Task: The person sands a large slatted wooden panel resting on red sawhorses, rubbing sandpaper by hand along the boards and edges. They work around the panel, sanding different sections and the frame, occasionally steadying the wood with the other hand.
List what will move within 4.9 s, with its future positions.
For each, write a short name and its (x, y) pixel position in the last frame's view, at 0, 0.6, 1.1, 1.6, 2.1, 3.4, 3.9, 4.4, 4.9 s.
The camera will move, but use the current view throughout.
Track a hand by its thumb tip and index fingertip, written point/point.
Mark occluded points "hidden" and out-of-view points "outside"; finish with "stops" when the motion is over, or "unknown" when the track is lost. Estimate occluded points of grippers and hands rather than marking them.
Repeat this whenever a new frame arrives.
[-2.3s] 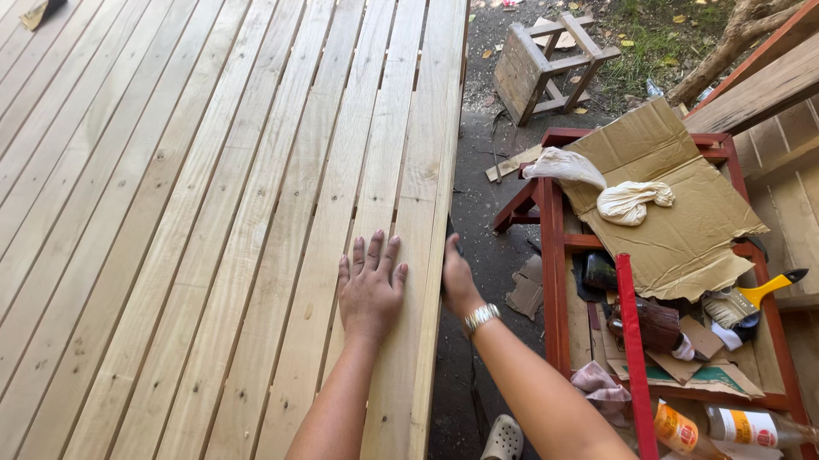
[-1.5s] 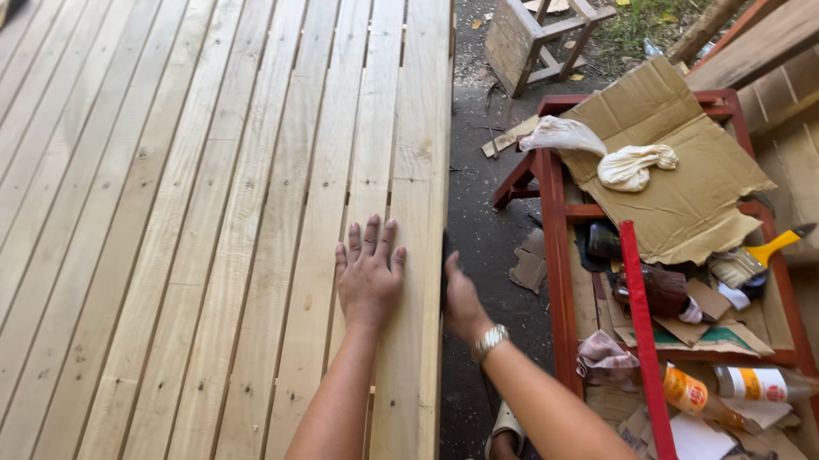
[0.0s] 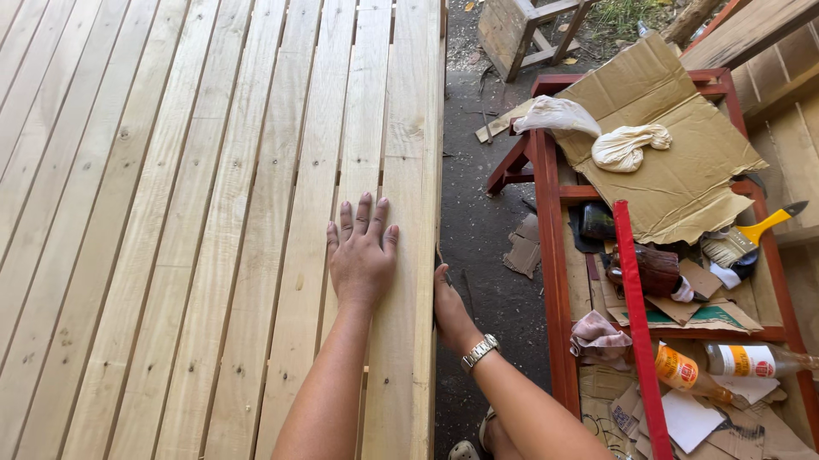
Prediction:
folded yellow-and-black sandpaper: (438, 261) (437, 295) (442, 255) (442, 255) (440, 290) (427, 249) (426, 162) (421, 220) (413, 434)
left hand: (393, 228)/(381, 201) (393, 228)/(381, 200) (393, 227)/(381, 199) (393, 227)/(381, 199) (393, 226)/(380, 198) (394, 228)/(382, 200) (395, 229)/(381, 201) (381, 239)/(376, 220) (402, 458)/(363, 387)
right hand: (443, 268)/(409, 276) (444, 296)/(416, 311) (444, 255)/(432, 239) (443, 269)/(416, 271) (438, 306)/(419, 321) (427, 270)/(434, 231) (421, 182)/(418, 143) (404, 239)/(414, 195) outside/(393, 430)

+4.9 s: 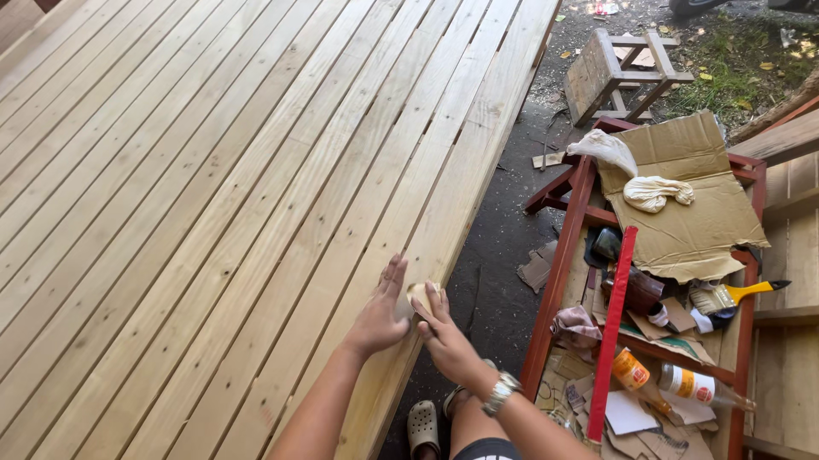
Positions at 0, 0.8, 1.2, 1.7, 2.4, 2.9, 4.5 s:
folded yellow-and-black sandpaper: (422, 299) (403, 325) (454, 214) (446, 233) (444, 243) (419, 298) (446, 251)
left hand: (408, 316)/(402, 254) (411, 338)/(412, 293) (467, 221)/(461, 184) (464, 239)/(454, 207) (455, 249)/(455, 211) (431, 302)/(435, 267) (467, 255)/(457, 222)
right hand: (417, 322)/(410, 294) (485, 272)/(477, 265) (482, 167)/(495, 137) (460, 169)/(461, 139) (456, 198)/(457, 173) (455, 199)/(460, 173) (484, 110)/(471, 98)

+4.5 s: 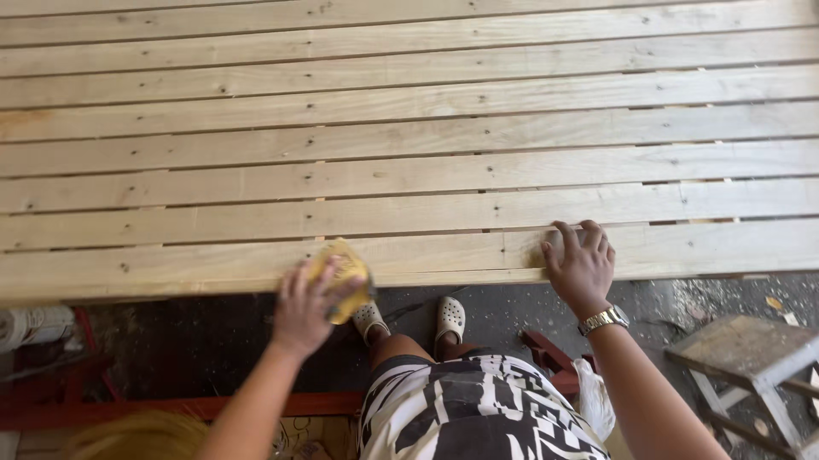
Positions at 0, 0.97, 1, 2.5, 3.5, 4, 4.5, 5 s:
folded yellow-and-black sandpaper: (338, 279) (415, 271) (440, 271) (433, 272) (388, 282) (521, 276) (331, 284) (468, 280)
left hand: (353, 300)/(370, 276) (419, 277)/(421, 252) (445, 281)/(448, 256) (449, 284)/(446, 271) (374, 279)/(413, 274) (510, 290)/(539, 280) (330, 288)/(368, 277) (444, 288)/(486, 272)
right hand: (546, 244)/(558, 222) (568, 247)/(567, 209) (568, 247)/(568, 209) (544, 241)/(546, 213) (550, 245)/(545, 216) (574, 234)/(559, 219) (552, 244)/(542, 237) (548, 240)/(545, 237)

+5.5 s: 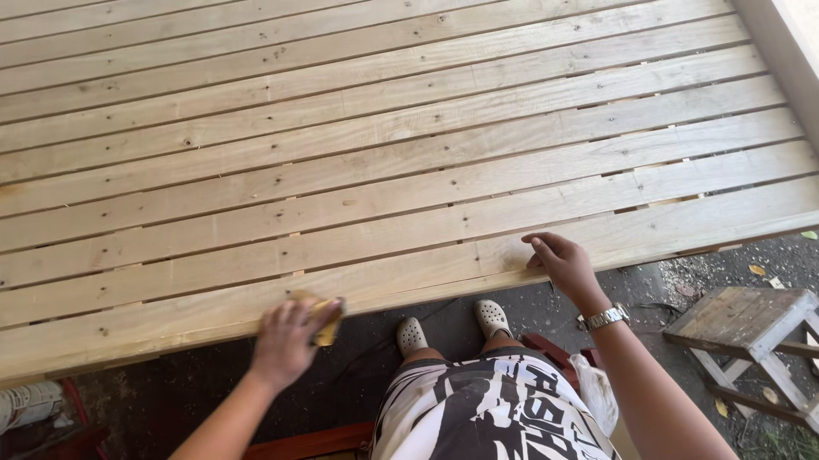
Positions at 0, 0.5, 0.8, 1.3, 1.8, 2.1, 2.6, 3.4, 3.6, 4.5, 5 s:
folded yellow-and-black sandpaper: (315, 317) (590, 266) (434, 297) (604, 258) (443, 289) (632, 254) (534, 270) (502, 272) (601, 259) (765, 224) (747, 230)
left hand: (316, 334)/(342, 301) (569, 278)/(596, 257) (423, 307)/(462, 281) (590, 266)/(600, 252) (444, 305)/(471, 271) (616, 261)/(632, 250) (530, 287)/(558, 254) (498, 289)/(525, 254) (589, 267)/(613, 239) (751, 235)/(773, 205) (734, 237)/(754, 207)
right hand: (533, 240)/(525, 239) (625, 230)/(615, 226) (625, 234)/(620, 236) (633, 226)/(626, 226) (692, 228)/(709, 209) (703, 230)/(705, 204) (690, 236)/(699, 209) (719, 255)/(745, 215) (717, 261)/(745, 214) outside outside

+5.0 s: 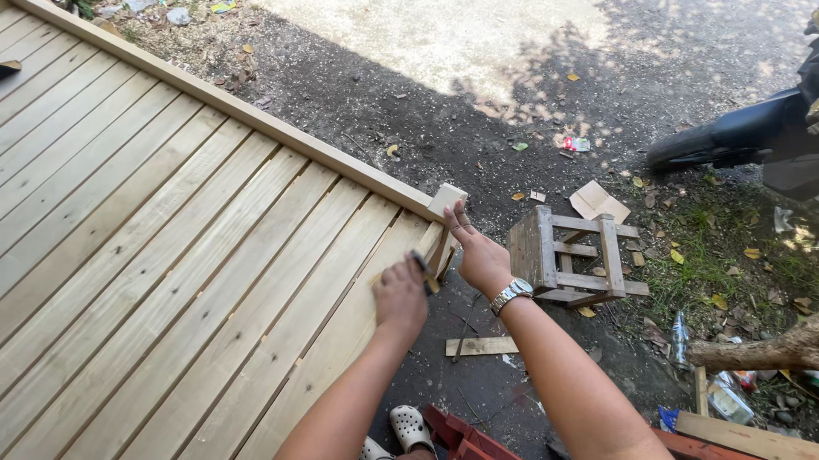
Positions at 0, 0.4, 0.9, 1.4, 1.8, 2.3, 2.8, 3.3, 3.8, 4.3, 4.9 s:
folded yellow-and-black sandpaper: (416, 272) (398, 304) (424, 257) outside (350, 375) outside outside outside (324, 381) (317, 379) (311, 387)
left hand: (413, 285)/(404, 251) (395, 318)/(391, 279) (430, 269)/(421, 232) outside/(288, 439) (355, 393)/(347, 353) outside outside outside (327, 387)/(336, 406) (320, 388)/(322, 404) (313, 393)/(316, 412)
right hand: (476, 256)/(446, 207) (475, 256)/(448, 205) (469, 254)/(451, 202) (435, 270)/(418, 232) (383, 361)/(355, 337) (365, 375)/(349, 355) (295, 440)/(298, 439) (302, 436)/(299, 438) (364, 367)/(354, 327) (373, 373)/(376, 301) (377, 375)/(372, 300)

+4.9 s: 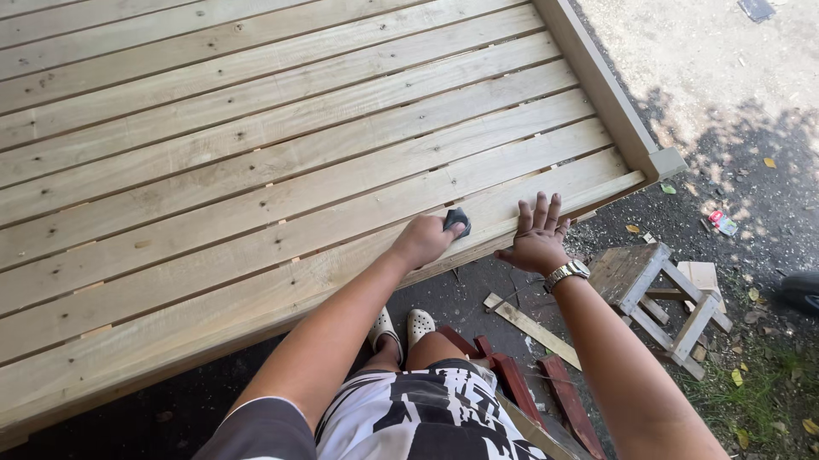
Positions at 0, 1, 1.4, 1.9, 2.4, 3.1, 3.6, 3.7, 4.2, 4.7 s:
folded yellow-and-black sandpaper: (456, 224) (415, 241) (434, 234) (471, 219) (402, 249) (498, 211) (614, 169) (580, 182) (407, 245) (401, 248)
left hand: (459, 227)/(443, 245) (425, 243)/(405, 268) (435, 237)/(417, 257) (475, 222)/(457, 236) (411, 250)/(403, 263) (510, 210)/(496, 224) (623, 172)/(603, 188) (588, 184)/(568, 197) (414, 248)/(405, 259) (398, 256)/(382, 268)
right hand: (492, 255)/(527, 200) (502, 258)/(525, 202) (505, 258)/(518, 204) (502, 256)/(511, 202) (584, 204)/(614, 193) (584, 205)/(594, 192) (600, 197)/(600, 179) (598, 198)/(601, 178) (595, 197)/(617, 177) (486, 227)/(487, 226)

